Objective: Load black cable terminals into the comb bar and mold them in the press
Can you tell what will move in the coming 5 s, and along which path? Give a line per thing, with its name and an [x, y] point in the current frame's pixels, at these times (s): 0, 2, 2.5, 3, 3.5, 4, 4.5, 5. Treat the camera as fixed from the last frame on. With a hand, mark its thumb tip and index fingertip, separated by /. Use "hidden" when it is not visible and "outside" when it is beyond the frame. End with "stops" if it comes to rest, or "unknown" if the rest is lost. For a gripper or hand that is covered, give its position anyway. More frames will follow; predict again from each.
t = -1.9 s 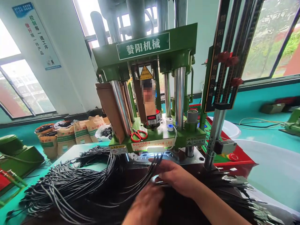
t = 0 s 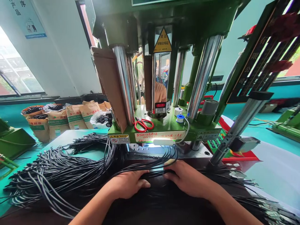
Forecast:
bunch of black cables with terminals: hidden outside [222, 218] outside outside outside outside outside
left hand: [150, 184]/[151, 172] outside outside/[223, 224] outside outside outside outside outside
right hand: [166, 175]/[163, 177] [226, 189]/[212, 180] [224, 196]/[213, 182] [224, 202]/[212, 191] [253, 203]/[243, 195] [246, 211]/[236, 198] [230, 211]/[213, 189] [188, 176]/[179, 175]

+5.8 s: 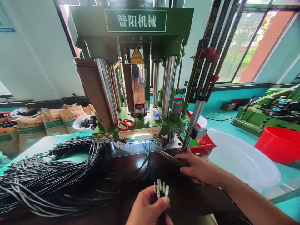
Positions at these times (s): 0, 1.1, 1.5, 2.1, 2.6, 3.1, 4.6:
metal comb bar: [174, 161] [172, 167] [173, 170] [175, 171] [172, 173] [179, 177] [180, 181]
bunch of black cables with terminals: [162, 196] [168, 187] [167, 188] [167, 189] [167, 189] [162, 190] [165, 194]
left hand: [173, 196]/[167, 199] [181, 186]/[176, 194] [178, 185]/[173, 192] [180, 185]/[174, 195] [179, 186]/[175, 197] [166, 183]/[166, 181] [170, 184]/[167, 188]
right hand: [184, 173]/[175, 166] [177, 171]/[169, 168] [178, 173]/[170, 168] [181, 176]/[172, 172] [178, 180]/[171, 174] [187, 180]/[179, 174] [187, 185]/[177, 181]

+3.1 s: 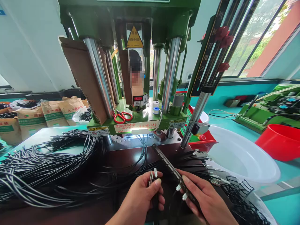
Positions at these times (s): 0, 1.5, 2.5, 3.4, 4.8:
metal comb bar: [174, 174] [175, 179] [172, 181] [173, 184] [173, 187]
bunch of black cables with terminals: [157, 185] [159, 189] [162, 193] [168, 196] [167, 199]
left hand: [161, 179]/[161, 176] [164, 180]/[161, 184] [167, 179]/[164, 187] [163, 179]/[162, 187] [160, 179]/[158, 186]
right hand: [183, 176]/[175, 170] [183, 182]/[173, 177] [182, 185]/[172, 180] [183, 190]/[172, 182] [185, 192]/[173, 185]

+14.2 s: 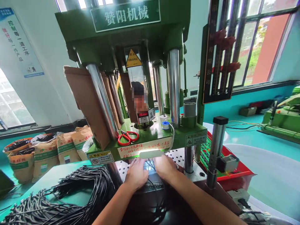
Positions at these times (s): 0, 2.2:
left hand: [145, 170]/[148, 161] [149, 161]/[151, 159]
right hand: [156, 159]/[157, 161] [167, 158]/[166, 156]

